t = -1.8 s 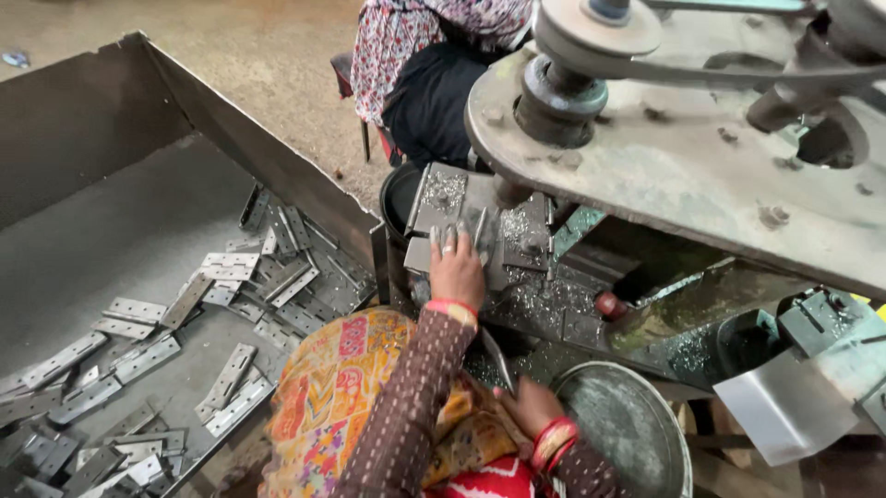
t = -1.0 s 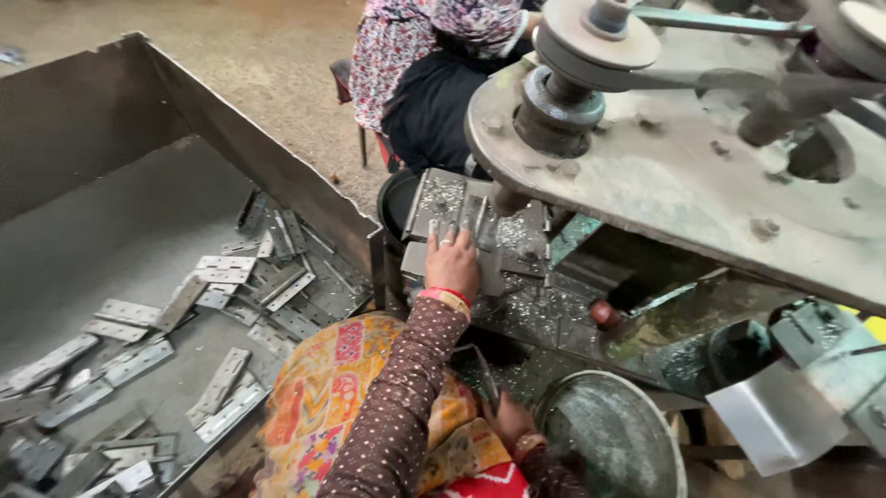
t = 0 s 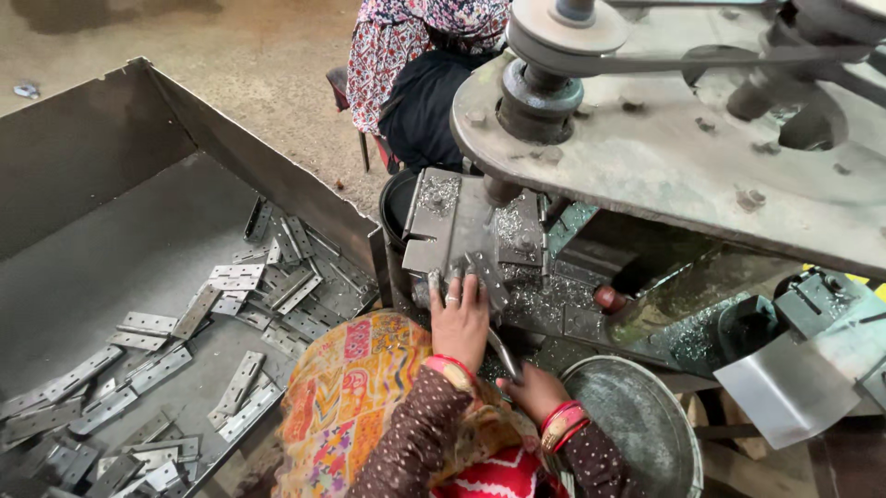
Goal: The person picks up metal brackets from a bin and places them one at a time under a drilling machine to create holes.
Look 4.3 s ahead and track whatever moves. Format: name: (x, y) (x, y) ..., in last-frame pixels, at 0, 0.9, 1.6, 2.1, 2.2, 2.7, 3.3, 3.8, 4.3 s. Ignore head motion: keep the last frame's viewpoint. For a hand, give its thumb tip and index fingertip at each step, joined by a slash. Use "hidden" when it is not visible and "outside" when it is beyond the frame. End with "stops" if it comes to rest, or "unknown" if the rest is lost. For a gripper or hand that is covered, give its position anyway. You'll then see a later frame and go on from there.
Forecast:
steel hinge bracket: (482, 281) (474, 255) (471, 235) (474, 230) (473, 231) (474, 222) (473, 211) (452, 249) (74, 460)
bent metal lever handle: (501, 351) (502, 353) (495, 363) (499, 361) (500, 357) (498, 363) (499, 355) (507, 360) (528, 323)
left hand: (480, 306)/(480, 284) (479, 285)/(472, 262) (476, 261)/(467, 247) (471, 267)/(469, 250) (471, 261)/(469, 245) (475, 256)/(473, 250) (474, 247)/(474, 239) (474, 267)/(470, 257) (147, 466)/(107, 451)
right hand: (497, 382)/(520, 382) (498, 382)/(515, 374) (494, 390)/(508, 390) (496, 390)/(503, 382) (501, 392)/(519, 395) (498, 392)/(512, 394) (502, 392)/(522, 400) (491, 395)/(504, 380) (521, 365)/(537, 360)

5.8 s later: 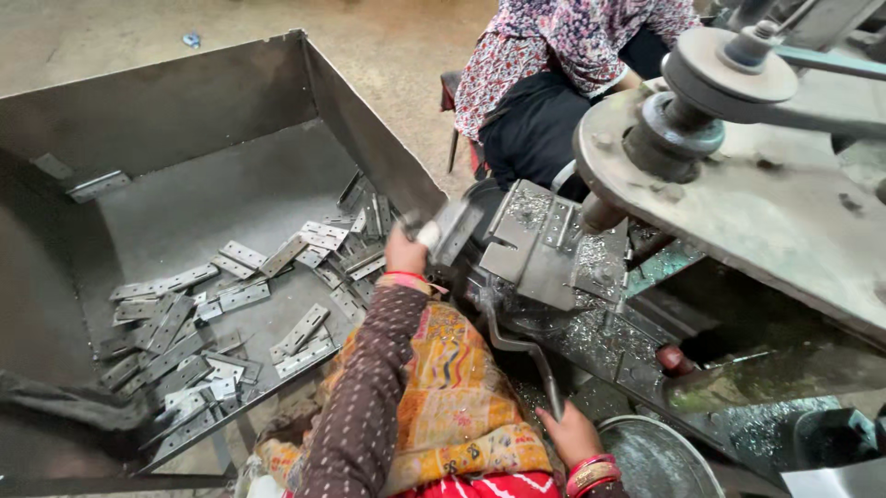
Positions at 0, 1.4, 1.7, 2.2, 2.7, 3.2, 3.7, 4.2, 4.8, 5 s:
steel hinge bracket: (451, 230) (551, 238) (544, 248) (545, 252) (543, 250) (547, 256) (549, 241) (550, 233) (554, 225) (547, 252)
bent metal lever handle: (534, 354) (546, 368) (542, 367) (539, 370) (535, 378) (531, 389) (531, 383) (531, 385) (534, 389) (542, 372)
left hand: (434, 222)/(415, 208) (559, 277)/(539, 256) (542, 270)/(536, 251) (539, 280)/(534, 267) (539, 271)/(537, 259) (539, 285)/(537, 275) (538, 279)/(538, 272) (538, 269)/(537, 268) (544, 262)/(544, 261) (539, 299)/(538, 291)
right hand: (538, 411)/(552, 413) (540, 397)/(562, 403) (534, 400)/(554, 407) (535, 406)/(554, 414) (530, 405)/(546, 414) (522, 413)/(532, 413) (520, 410)/(529, 408) (517, 414)/(525, 418) (525, 414)/(536, 422) (537, 404)/(552, 417)

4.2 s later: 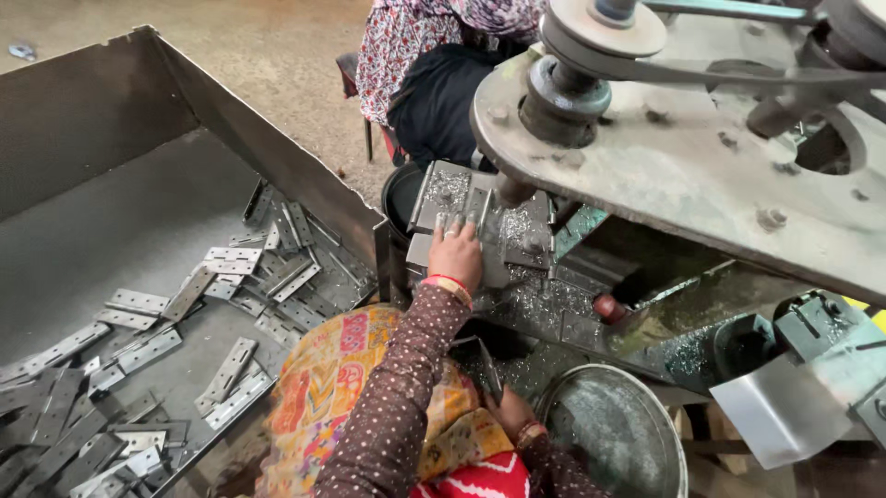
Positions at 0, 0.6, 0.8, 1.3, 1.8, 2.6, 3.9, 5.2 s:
steel hinge bracket: (478, 214) (480, 205) (478, 234) (484, 232) (478, 264) (480, 230) (466, 225) hidden
bent metal lever handle: (489, 364) (492, 367) (497, 351) (497, 350) (498, 348) (497, 355) (492, 356) (502, 344)
left hand: (472, 253)/(472, 252) (477, 244)/(477, 242) (478, 283)/(476, 275) (491, 253)/(491, 252) (482, 293)/(473, 267) (477, 256)/(475, 248) (485, 252)/(483, 254) (236, 370)/(227, 342)
right hand: (480, 396)/(489, 397) (488, 394)/(499, 398) (497, 384)/(513, 392) (495, 382)/(510, 389) (497, 377)/(517, 381) (497, 392)/(515, 401) (484, 393)/(499, 394) (508, 385)/(523, 390)

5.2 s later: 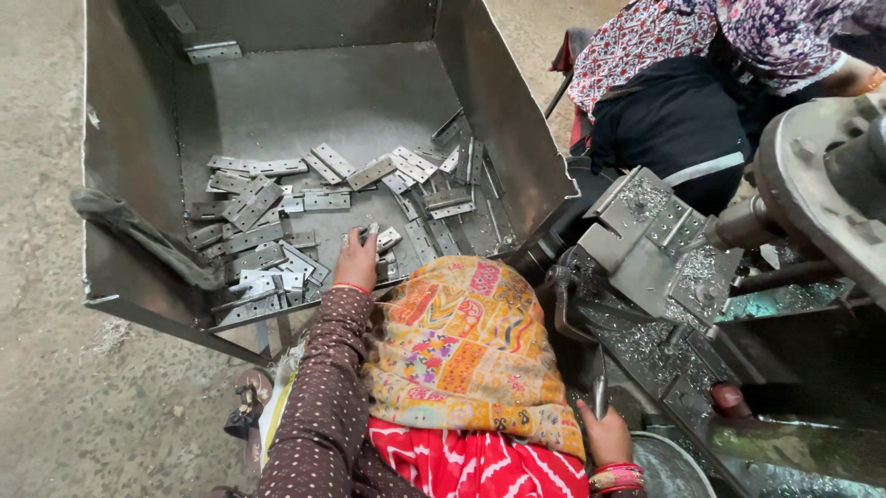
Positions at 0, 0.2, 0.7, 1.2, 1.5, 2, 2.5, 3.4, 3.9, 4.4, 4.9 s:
steel hinge bracket: (367, 238) (362, 241) (391, 250) (662, 363) (660, 376) (657, 375) (649, 374) (637, 358) (562, 147) (597, 196) (652, 381)
bent metal lever handle: (598, 362) (599, 363) (602, 369) (624, 327) (624, 327) (624, 327) (624, 327) (624, 327) (615, 335) (610, 337) (626, 329)
left hand: (369, 255)/(374, 229) (370, 258)/(368, 219) (380, 250)/(386, 240) (628, 379)/(657, 360) (621, 394)/(629, 344) (616, 381)/(618, 338) (606, 388)/(619, 354) (607, 370)/(618, 344) (523, 168)/(533, 144) (552, 195)/(565, 188) (607, 371)/(621, 371)
right hand: (580, 401)/(589, 415) (580, 401)/(591, 417) (585, 397)/(608, 400) (654, 387)/(635, 372) (656, 385)/(644, 368) (661, 382)/(643, 363) (656, 379)/(638, 361) (645, 372)/(633, 360) (632, 378)/(625, 366) (619, 379)/(619, 368) (653, 391)/(640, 370)

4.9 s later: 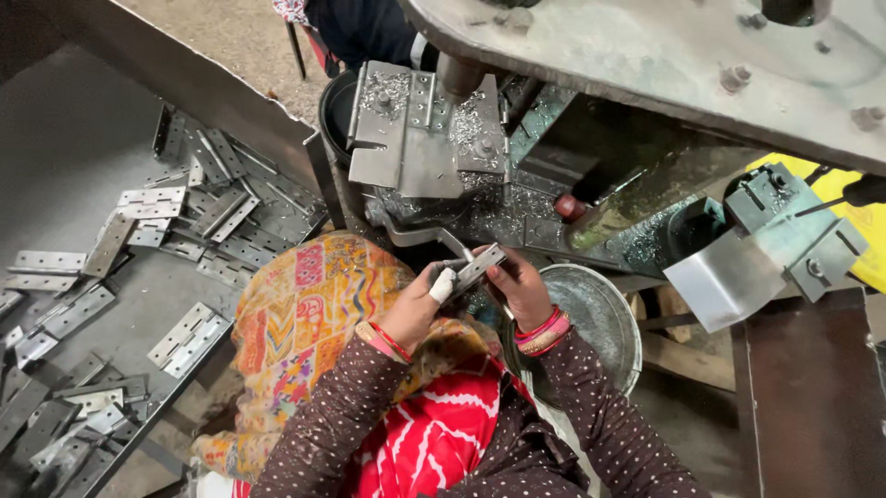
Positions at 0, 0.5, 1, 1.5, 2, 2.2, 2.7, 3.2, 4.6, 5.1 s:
steel hinge bracket: (475, 268) (471, 269) (473, 269) (472, 278) (467, 282) (466, 279) (467, 267) (417, 170) (422, 159) (424, 145)
bent metal lever handle: (442, 235) (442, 235) (442, 235) (442, 235) (442, 235) (442, 235) (442, 235) (456, 261) (452, 291) (451, 288)
left hand: (451, 277)/(464, 266) (443, 294)/(447, 264) (450, 291)/(450, 266) (452, 281)/(453, 268) (443, 277)/(453, 265) (442, 274)/(453, 266) (455, 311)/(466, 291) (422, 210)/(426, 184) (424, 188)/(416, 182) (422, 179)/(420, 172)
right hand: (492, 268)/(478, 255) (486, 261)/(476, 253) (486, 261)/(476, 255) (492, 269)/(482, 261) (495, 279)/(479, 261) (494, 276)/(479, 261) (503, 253)/(483, 256) (462, 286)/(473, 261) (453, 315)/(466, 306) (454, 313)/(468, 297)

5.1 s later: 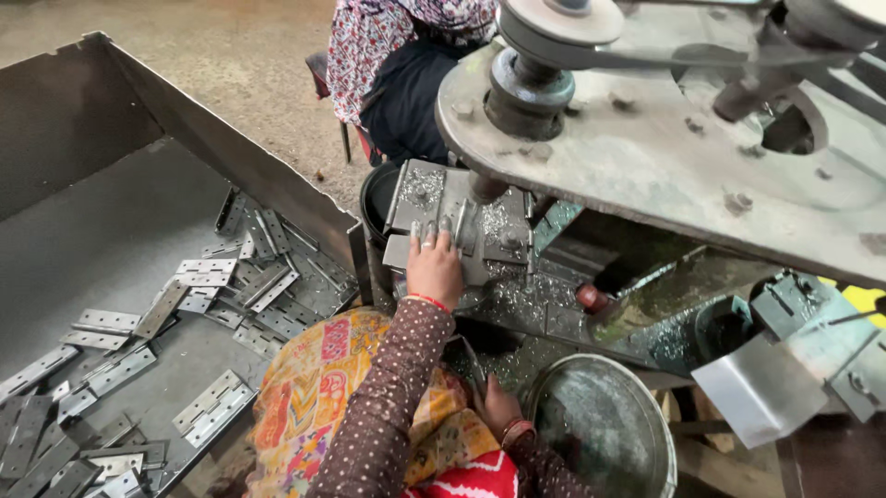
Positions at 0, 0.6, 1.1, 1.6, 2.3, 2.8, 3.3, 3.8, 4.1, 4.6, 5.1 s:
steel hinge bracket: (457, 227) (458, 215) (453, 207) (465, 284) (460, 253) (457, 239) (456, 237) (458, 230) (454, 221) (458, 229) (462, 215)
bent metal lever handle: (472, 361) (477, 363) (471, 361) (478, 350) (484, 348) (476, 358) (477, 352) (482, 344) (477, 351) (474, 365) (475, 364)
left hand: (453, 257)/(451, 250) (455, 250)/(454, 244) (453, 236)/(453, 235) (460, 306)/(460, 286) (462, 282)/(450, 261) (461, 265)/(456, 251) (455, 262)/(449, 245) (459, 255)/(455, 247) (456, 249)/(454, 243) (461, 251)/(458, 243) (462, 244)/(461, 237)
right hand: (473, 387)/(489, 372) (475, 393)/(494, 377) (472, 391)/(483, 383) (479, 387)/(491, 376) (485, 388)/(507, 379) (477, 389)/(496, 372) (480, 385)/(493, 381) (487, 379)/(508, 369) (479, 381)/(496, 373) (474, 392)/(488, 382) (475, 393)/(489, 388)

